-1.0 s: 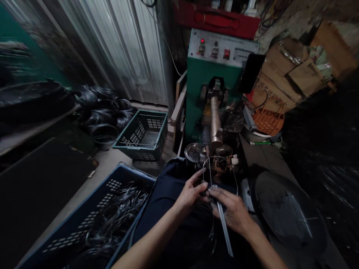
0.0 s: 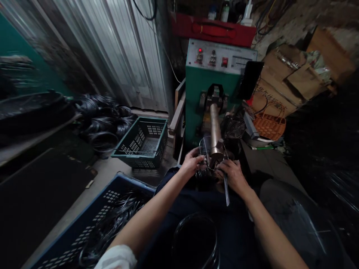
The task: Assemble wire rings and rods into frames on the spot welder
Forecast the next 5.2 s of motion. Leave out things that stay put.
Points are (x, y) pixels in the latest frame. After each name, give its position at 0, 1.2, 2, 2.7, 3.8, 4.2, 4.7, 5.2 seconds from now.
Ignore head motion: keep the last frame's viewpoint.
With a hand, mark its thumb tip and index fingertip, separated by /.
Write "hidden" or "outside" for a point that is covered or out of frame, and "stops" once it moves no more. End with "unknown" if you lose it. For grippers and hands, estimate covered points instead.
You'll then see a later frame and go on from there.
wire ring: (214, 153) (200, 206) (200, 199) (200, 188) (198, 153) (184, 167) hidden hidden
bunch of straight metal rods: (226, 188) (257, 220) (233, 244) (235, 236) (236, 156) (260, 205) (253, 222) (247, 217)
left hand: (205, 157)/(203, 148) (196, 195)/(193, 196) (196, 187)/(192, 191) (197, 182)/(194, 186) (196, 148)/(192, 151) (183, 162)/(178, 165) (192, 195)/(188, 191) (185, 223)/(186, 225)
right hand: (217, 170)/(216, 169) (228, 221)/(233, 222) (213, 226)/(207, 210) (216, 218)/(208, 206) (214, 157)/(216, 162) (243, 202)/(238, 200) (241, 215)/(237, 219) (234, 218)/(232, 215)

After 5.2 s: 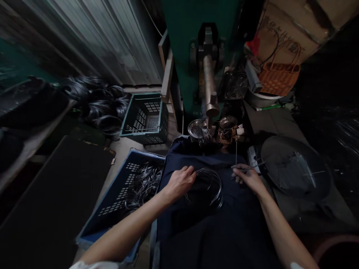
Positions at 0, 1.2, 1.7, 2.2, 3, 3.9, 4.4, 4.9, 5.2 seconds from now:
wire ring: hidden hidden hidden (215, 169) (214, 159) (220, 153) (221, 150) (221, 149) (217, 136)
bunch of straight metal rods: (246, 167) hidden hidden hidden (224, 195) (225, 185) (227, 182) (228, 179) (226, 171)

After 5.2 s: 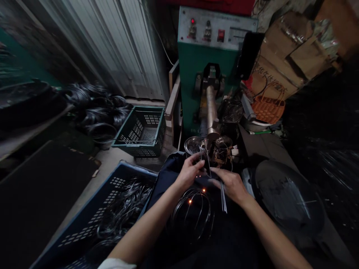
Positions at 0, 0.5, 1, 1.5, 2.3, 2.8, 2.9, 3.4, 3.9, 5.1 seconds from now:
wire ring: (215, 157) (211, 140) (208, 150) (193, 181) (199, 185) (200, 186) (200, 186) (200, 182) (201, 176) (196, 137)
bunch of straight metal rods: (223, 196) (221, 166) (223, 188) (231, 189) (225, 209) (223, 206) (223, 207) (226, 204) (226, 198) hidden
left hand: (206, 163)/(204, 153) (203, 139)/(201, 134) (203, 147)/(202, 145) (191, 170)/(193, 178) (197, 172)/(197, 182) (196, 173)/(198, 183) (195, 173)/(198, 183) (195, 168)/(198, 179) (193, 164)/(197, 174) (193, 129)/(194, 136)
right hand: (212, 182)/(208, 172) (214, 152)/(212, 152) (209, 171)/(208, 171) (227, 194)/(227, 192) (216, 222)/(212, 192) (211, 215)/(206, 186) (210, 214)/(206, 186) (212, 208)/(206, 181) (213, 202)/(206, 176) (209, 138)/(212, 143)

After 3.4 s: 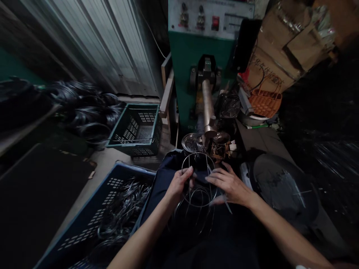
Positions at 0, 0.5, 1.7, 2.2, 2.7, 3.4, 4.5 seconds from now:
wire ring: (199, 179) (199, 174) (193, 135) (183, 144) hidden hidden hidden
bunch of straight metal rods: (225, 200) (226, 194) hidden (237, 151) (233, 188) (214, 195) (220, 183)
left hand: (193, 166)/(196, 177) (191, 162)/(196, 171) (190, 126)/(191, 133) (180, 134)/(181, 141) unknown
right hand: (212, 205)/(205, 179) (212, 199)/(205, 174) (206, 135)/(209, 139) (223, 152)/(220, 150) (233, 188)/(233, 187) (210, 197)/(212, 186) (221, 193)/(220, 192)

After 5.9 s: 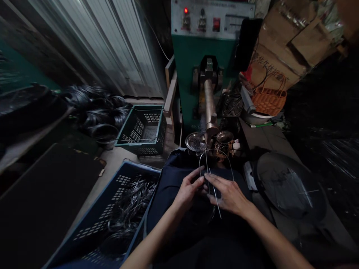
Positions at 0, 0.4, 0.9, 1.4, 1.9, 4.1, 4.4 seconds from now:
wire ring: (216, 173) (218, 169) (219, 166) (213, 146) (210, 133) (197, 177) (201, 182)
bunch of straight metal rods: (215, 196) (219, 193) (221, 189) (227, 178) (226, 159) hidden hidden
left hand: (205, 178)/(203, 167) (208, 175)/(206, 164) (210, 171)/(207, 160) (206, 152)/(204, 144) (202, 136)/(201, 130) (196, 176)/(194, 176) (196, 176)/(194, 177)
right hand: (211, 195)/(203, 175) (213, 191)/(205, 172) (215, 187)/(206, 168) (213, 167)/(211, 161) (213, 147)/(213, 148) unknown

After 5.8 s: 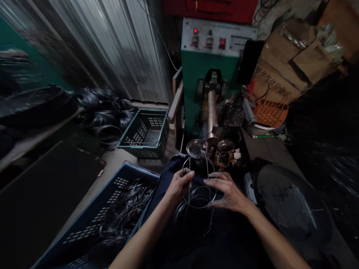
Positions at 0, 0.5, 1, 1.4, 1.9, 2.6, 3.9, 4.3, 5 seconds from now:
wire ring: (199, 182) (200, 177) (200, 179) (200, 178) (201, 178) (196, 146) (191, 143) hidden hidden
left hand: (195, 172)/(190, 177) (197, 168)/(192, 172) (196, 169)/(191, 174) (196, 168)/(192, 173) (196, 168)/(192, 172) (195, 140)/(189, 144) (187, 138)/(185, 142) unknown
right hand: (209, 207)/(204, 182) (211, 201)/(205, 178) (210, 204)/(204, 179) (211, 201)/(205, 178) (212, 199)/(206, 177) (209, 143)/(208, 145) (209, 141)/(210, 140) (240, 185)/(238, 187) unknown

